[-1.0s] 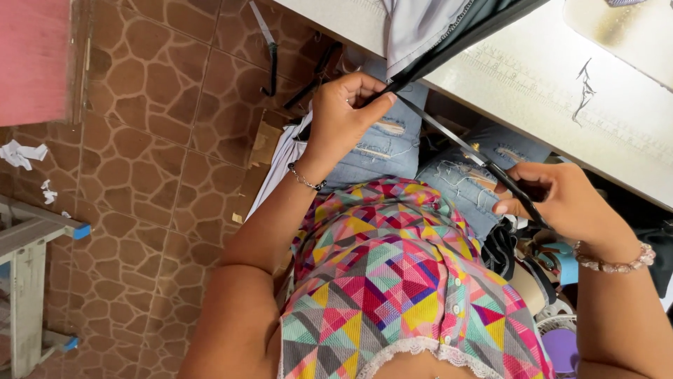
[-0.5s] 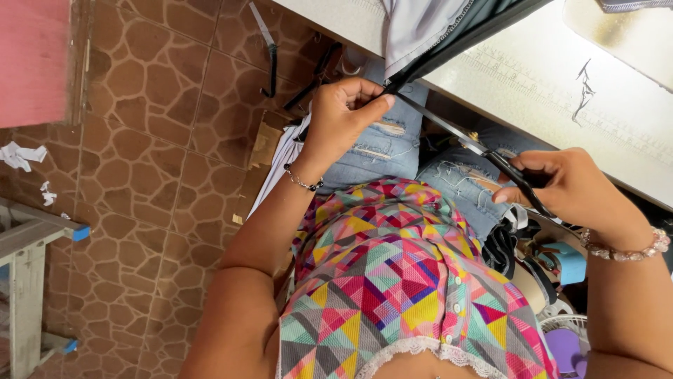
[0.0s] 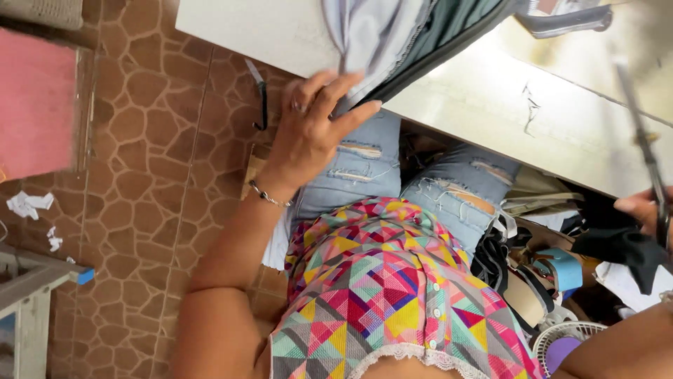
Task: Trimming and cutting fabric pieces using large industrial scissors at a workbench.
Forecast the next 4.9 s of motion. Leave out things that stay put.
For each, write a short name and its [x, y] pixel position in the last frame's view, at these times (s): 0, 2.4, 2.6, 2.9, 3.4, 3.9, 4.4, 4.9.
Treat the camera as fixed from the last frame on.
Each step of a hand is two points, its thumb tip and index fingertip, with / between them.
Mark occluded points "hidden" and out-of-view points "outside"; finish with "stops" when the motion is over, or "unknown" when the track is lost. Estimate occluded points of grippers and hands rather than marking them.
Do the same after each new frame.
large black-handled scissors: [645, 142] hidden [652, 152] [600, 184] [501, 216] [497, 208] [494, 191] [501, 185]
white and dark green jersey with black trim: [405, 37] [341, 25] [344, 26] [349, 27] [361, 39] [366, 34] [368, 14] outside
left hand: [353, 106]/[367, 104] [485, 194]/[502, 189] [477, 143]/[494, 141] [490, 140]/[498, 142] [494, 140]/[499, 144] [494, 135]/[500, 142] [500, 141]/[504, 145] [474, 122]/[475, 116]

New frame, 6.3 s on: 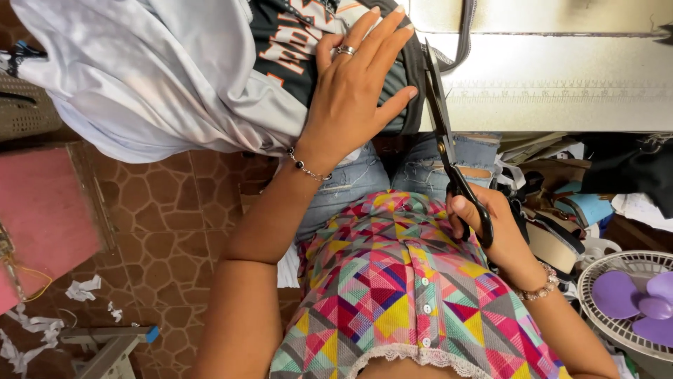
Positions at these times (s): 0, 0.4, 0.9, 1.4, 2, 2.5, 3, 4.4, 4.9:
large black-handled scissors: [447, 149] [430, 145] [434, 144] [486, 135] [569, 182] [555, 155] [621, 16] [666, 14] [666, 14]
white and dark green jersey with black trim: [216, 74] [212, 81] [212, 79] [215, 75] [248, 81] [251, 86] hidden [283, 77] [270, 77]
left hand: [415, 83]/[410, 31] [414, 82]/[403, 32] [414, 82]/[404, 33] [411, 90]/[422, 49] [420, 145]/[445, 113] [444, 48]/[434, 38] unknown
right hand: [452, 196]/[454, 225] [439, 192]/[448, 224] [438, 195]/[454, 224] [479, 192]/[503, 220] [569, 232]/[595, 256] [536, 199]/[570, 218] [598, 76]/[629, 40] [464, 124]/[464, 123] [449, 128]/[446, 123]

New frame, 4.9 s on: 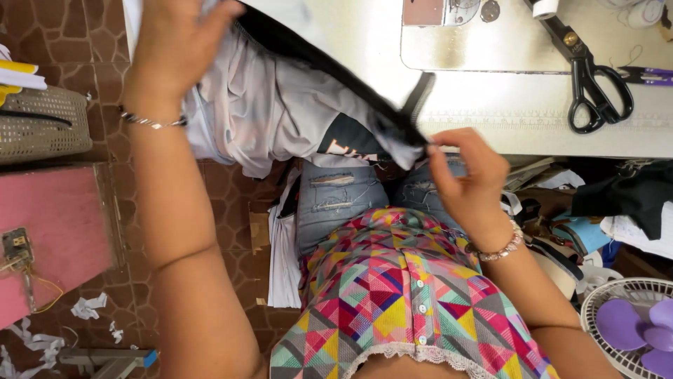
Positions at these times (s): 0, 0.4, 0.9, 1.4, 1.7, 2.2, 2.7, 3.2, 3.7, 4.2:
large black-handled scissors: [578, 55] [578, 55] [578, 55] [586, 86] [530, 161] [456, 186] [443, 177] [450, 175] [443, 156] [437, 129]
white and dark green jersey with black trim: [284, 100] [305, 99] [288, 80] [288, 93] [288, 96] [287, 114] [284, 126] [278, 112] [277, 93] [273, 86]
right hand: [433, 145]/[432, 142] [447, 138]/[447, 119] [438, 156]/[438, 133] [579, 125]/[598, 87] [533, 246]/[528, 221] [475, 249]/[468, 253] [466, 238]/[471, 248] [484, 233]/[486, 254] [457, 222]/[472, 238] [444, 193]/[459, 221]

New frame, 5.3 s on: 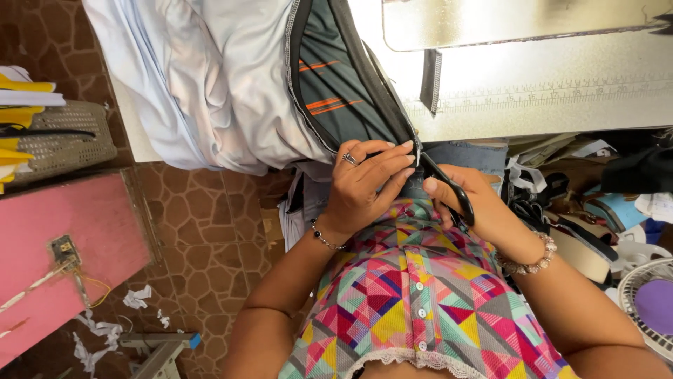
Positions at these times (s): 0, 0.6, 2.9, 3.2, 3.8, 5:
large black-handled scissors: [419, 153] [488, 174] hidden [568, 34] [567, 11] [478, 125]
white jersey with polka-dot and blue panels: hidden hidden hidden [270, 263] [304, 17] [291, 39]
left hand: [410, 165]/[411, 161] outside unknown
right hand: [422, 183]/[435, 209] [489, 205]/[540, 211] unknown

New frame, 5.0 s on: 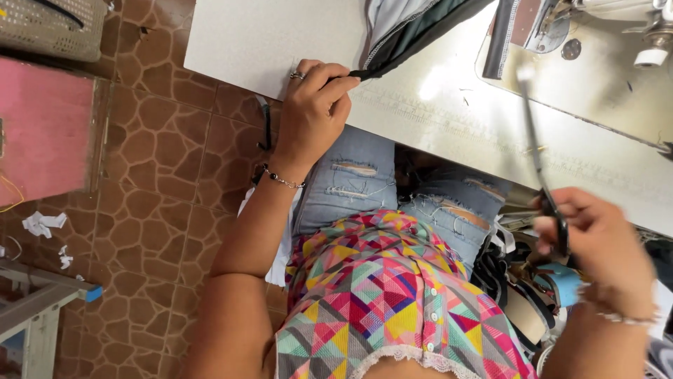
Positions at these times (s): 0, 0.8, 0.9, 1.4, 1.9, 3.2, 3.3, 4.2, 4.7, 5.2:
large black-handled scissors: [540, 168] [388, 156] [405, 161] [647, 120] [665, 137] [665, 137] [665, 137] [539, 230] [506, 219] [516, 217]
white jersey with polka-dot and blue panels: [410, 26] [402, 27] [407, 21] outside [441, 44] [347, 64] [353, 53] [382, 71] [360, 81] [364, 68]
small black trim scrap: hidden hidden [367, 106] [353, 191] stops
left hand: [339, 84]/[357, 80] [338, 81]/[354, 83] [345, 111]/[358, 115] [372, 53]/[385, 65] [494, 90]/[517, 86] unknown
right hand: [535, 227]/[532, 208] [399, 199]/[422, 216] [426, 213]/[441, 225] [608, 175]/[640, 184] [432, 193]/[452, 212] [480, 152]/[483, 146] [547, 167]/[539, 172] [536, 294]/[524, 294] [492, 278]/[488, 287] [517, 269]/[497, 288]

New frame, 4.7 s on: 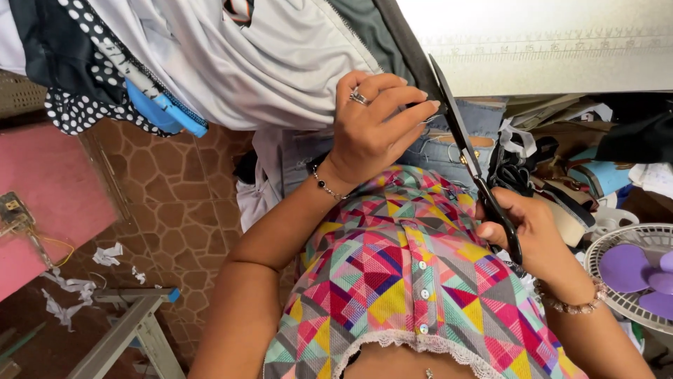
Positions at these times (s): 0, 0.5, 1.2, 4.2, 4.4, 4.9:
large black-handled scissors: [471, 163] [473, 168] [419, 114] [432, 114] [462, 100] [581, 131]
white jersey with polka-dot and blue panels: [226, 63] [212, 52] [194, 49] [192, 57] [179, 42] [187, 37]
left hand: [427, 105]/[432, 106] [423, 111]/[424, 102] [392, 50]/outside outside outside [394, 170]/[404, 175]
right hand: [479, 226]/[483, 229] [498, 217]/[487, 236] [435, 169]/[444, 194] [452, 169]/[494, 198] [471, 151]/[512, 185] [573, 186]/[604, 232]

